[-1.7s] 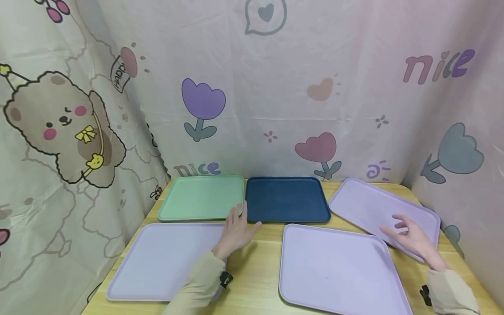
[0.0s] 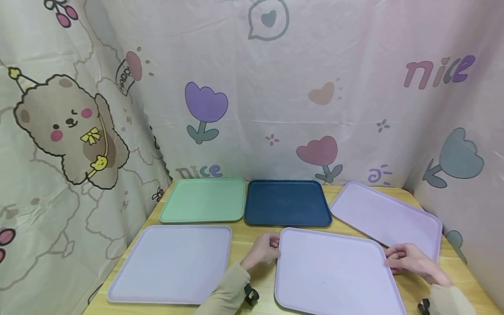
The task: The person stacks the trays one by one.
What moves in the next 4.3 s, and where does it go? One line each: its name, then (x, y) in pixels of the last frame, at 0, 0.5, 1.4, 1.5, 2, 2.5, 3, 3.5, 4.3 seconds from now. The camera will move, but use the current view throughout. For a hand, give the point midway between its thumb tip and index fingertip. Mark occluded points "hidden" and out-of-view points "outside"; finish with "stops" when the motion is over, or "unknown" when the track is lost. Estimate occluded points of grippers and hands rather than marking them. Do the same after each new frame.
lavender tray: (335, 271) (316, 271) (301, 271) (299, 271) (295, 271) (292, 271) stops
left hand: (275, 251) (258, 250) (243, 251) (241, 250) (238, 250) (235, 251) (232, 251) (232, 250) (234, 234)
right hand: (384, 264) (364, 260) (347, 257) (345, 257) (342, 257) (339, 257) (337, 256) (336, 256) (334, 233)

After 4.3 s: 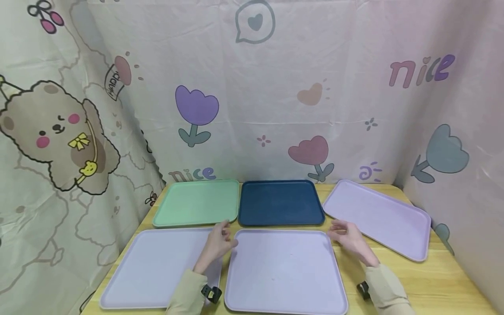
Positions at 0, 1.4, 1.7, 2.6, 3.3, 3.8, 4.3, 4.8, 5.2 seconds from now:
dark blue tray: (280, 203) (280, 203) (282, 203) (280, 202) (280, 198) (280, 201) (279, 207) (282, 225) (285, 240)
left hand: (227, 235) (238, 197) unknown
right hand: (326, 231) (315, 194) (315, 194) (312, 196) (314, 195) (317, 196) (321, 201) (326, 217) (331, 233)

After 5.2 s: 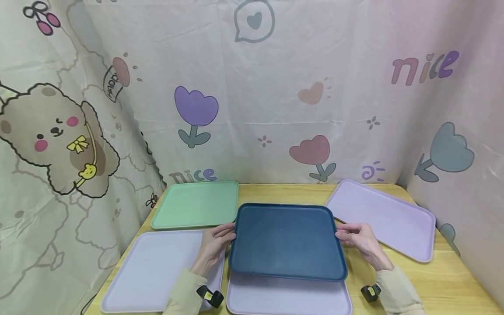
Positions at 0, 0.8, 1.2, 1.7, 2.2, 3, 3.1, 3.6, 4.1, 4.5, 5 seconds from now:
dark blue tray: (287, 242) (287, 260) (287, 265) (287, 269) stops
left hand: (228, 232) (227, 248) (226, 250) (226, 252) (233, 242) stops
right hand: (333, 234) (334, 248) (334, 253) (334, 256) (329, 242) stops

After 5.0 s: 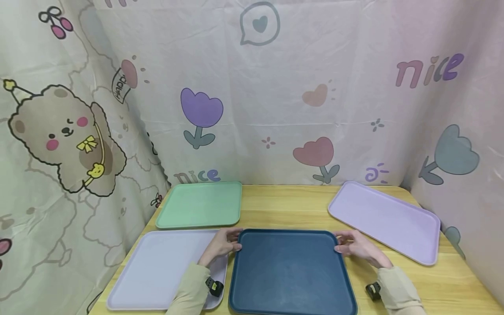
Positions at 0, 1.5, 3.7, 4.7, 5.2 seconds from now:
lavender tray: (385, 222) (385, 222) hidden (336, 213) (325, 212)
right hand: (331, 245) (403, 220) unknown

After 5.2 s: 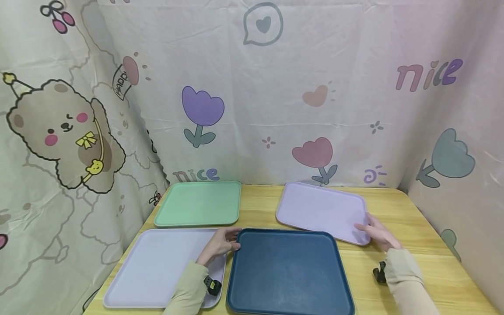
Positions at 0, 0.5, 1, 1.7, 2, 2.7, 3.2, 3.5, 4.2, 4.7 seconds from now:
lavender tray: (324, 213) (310, 210) (294, 208) (289, 207) stops
left hand: (235, 241) (235, 242) (235, 242) (236, 236) (238, 217) (246, 196) (253, 200) (257, 202) (249, 197) (247, 199)
right hand: (360, 221) (344, 217) (329, 214) stops

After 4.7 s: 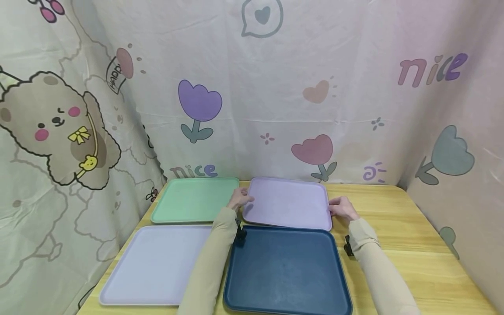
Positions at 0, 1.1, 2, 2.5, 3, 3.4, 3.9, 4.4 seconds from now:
lavender tray: (287, 203) (283, 205) (286, 241) (287, 251) (287, 261) (287, 261) (287, 264) (287, 267)
left hand: (245, 196) (233, 195) (228, 228) (228, 237) (228, 247) (231, 232) (233, 229) (233, 234)
right hand: (326, 209) (324, 204) (331, 234) (333, 240) (333, 244) (329, 239) (326, 236) (328, 241)

